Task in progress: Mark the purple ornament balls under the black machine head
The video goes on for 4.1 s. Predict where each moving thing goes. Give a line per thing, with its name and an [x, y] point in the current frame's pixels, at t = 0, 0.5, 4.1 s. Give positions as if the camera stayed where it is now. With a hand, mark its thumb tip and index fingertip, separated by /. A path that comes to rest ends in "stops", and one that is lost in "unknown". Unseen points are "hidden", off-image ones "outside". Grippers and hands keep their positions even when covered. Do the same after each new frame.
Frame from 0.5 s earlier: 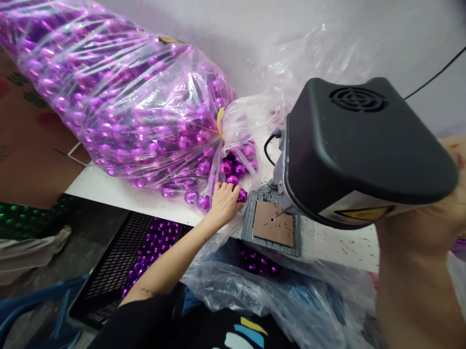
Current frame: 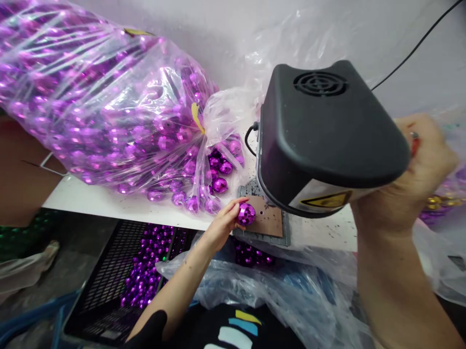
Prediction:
purple ornament ball: [246, 214] [259, 209] hidden
purple ornament ball: [220, 185] [220, 185] [254, 206]
left hand: [239, 205]/[246, 201] [265, 217]/[263, 204] [261, 213]/[262, 197]

